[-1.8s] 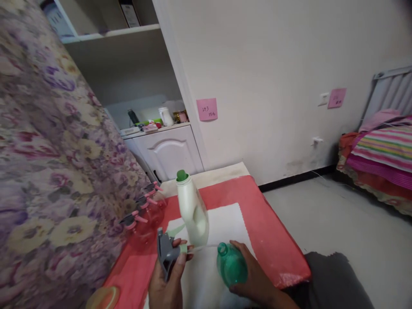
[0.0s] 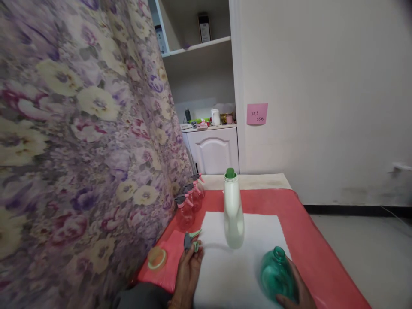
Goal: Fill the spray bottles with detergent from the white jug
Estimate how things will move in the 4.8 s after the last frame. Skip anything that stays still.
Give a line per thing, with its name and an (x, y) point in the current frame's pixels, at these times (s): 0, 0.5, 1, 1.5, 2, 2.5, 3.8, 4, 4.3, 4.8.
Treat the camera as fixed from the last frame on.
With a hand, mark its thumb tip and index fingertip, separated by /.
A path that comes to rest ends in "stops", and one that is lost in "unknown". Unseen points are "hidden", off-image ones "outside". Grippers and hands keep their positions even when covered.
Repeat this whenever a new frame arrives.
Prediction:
translucent green spray bottle body: (278, 276) (278, 277) (277, 252) (258, 189) (248, 173) (246, 172) (244, 168) stops
right hand: (278, 290)/(280, 256) (276, 287)/(283, 254) (276, 256)/(279, 232) (257, 200)/(262, 179) (254, 183)/(250, 163) (256, 179)/(247, 161) (257, 174)/(243, 158) (257, 172)/(243, 158) stops

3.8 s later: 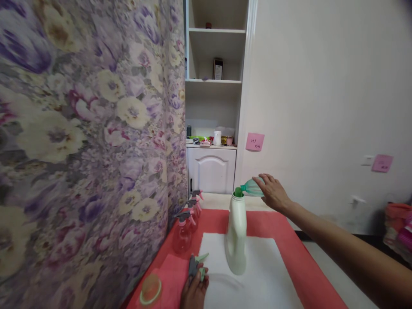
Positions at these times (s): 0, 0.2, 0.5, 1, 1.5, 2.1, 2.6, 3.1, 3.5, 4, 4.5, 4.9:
translucent green spray bottle body: (254, 187) (255, 186) (255, 187) (254, 185) (254, 184) (253, 182) (248, 182) (243, 180) (243, 181) (249, 186) (277, 264) (275, 293)
right hand: (265, 194)/(254, 179) (266, 192)/(254, 178) (267, 191)/(254, 177) (267, 190)/(253, 177) (266, 188)/(252, 177) (265, 184)/(250, 176) (256, 180)/(244, 175) (244, 182)/(236, 180) (246, 185)/(236, 181) (253, 188)/(239, 182) (282, 284)/(276, 246) outside/(273, 272)

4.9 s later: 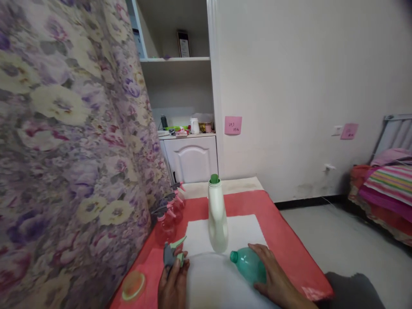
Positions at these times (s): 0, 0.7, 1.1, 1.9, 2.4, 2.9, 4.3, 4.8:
translucent green spray bottle body: (250, 265) (238, 263) (241, 268) (247, 272) (246, 275) (245, 277) (252, 271) (251, 272)
gray spray head with pale green trigger: (172, 254) (201, 246) (221, 247) (230, 242) (230, 242) (229, 240) (234, 237) (235, 238)
left hand: (178, 261)/(175, 258) (212, 252)/(205, 243) (233, 252)/(224, 241) (242, 252)/(236, 243) (242, 251)/(236, 243) (239, 248)/(234, 241) (239, 246)/(240, 245) (243, 248)/(244, 251)
right hand: (262, 288)/(249, 247) (250, 287)/(241, 247) (247, 291)/(243, 250) (252, 297)/(246, 251) (248, 301)/(244, 253) (248, 298)/(247, 258) (256, 270)/(247, 256) unknown

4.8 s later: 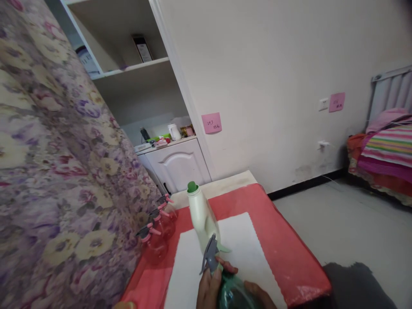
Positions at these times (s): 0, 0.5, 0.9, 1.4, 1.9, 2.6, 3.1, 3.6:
gray spray head with pale green trigger: (212, 256) (194, 259) (190, 260) (199, 263) stops
left hand: (219, 267)/(224, 268) (205, 263)/(210, 267) (201, 268)/(206, 263) (208, 273)/(213, 266) (206, 273)/(212, 265) (206, 269)/(211, 264) stops

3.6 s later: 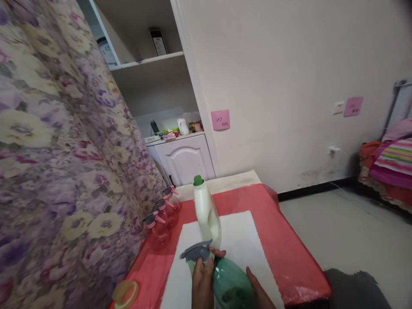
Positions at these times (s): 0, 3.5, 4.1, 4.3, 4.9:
translucent green spray bottle body: (232, 284) outside outside (173, 300) (148, 266)
gray spray head with pale green trigger: (199, 251) (199, 275) (188, 274) (163, 266) (141, 243)
left hand: (211, 256)/(213, 251) outside/(209, 277) outside/(193, 288) outside/(168, 282) (157, 267)/(145, 257)
right hand: (244, 263)/(218, 273) outside/(226, 302) outside/(218, 287) (226, 302)/(226, 287) (230, 295)/(230, 289)

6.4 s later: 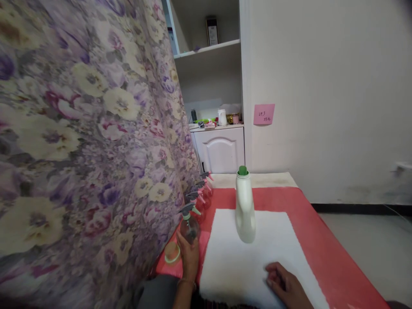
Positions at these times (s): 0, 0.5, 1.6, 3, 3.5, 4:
left hand: (197, 236)/(178, 230) (212, 258)/(201, 242) (236, 262)/(240, 267) (225, 233)/(239, 258) (187, 229)/(181, 223) (193, 219)/(189, 217)
right hand: (267, 278)/(266, 273) (266, 278)/(265, 272) (253, 268)/(254, 273) (252, 227)/(248, 262) (251, 260)/(253, 266) (250, 264)/(253, 267)

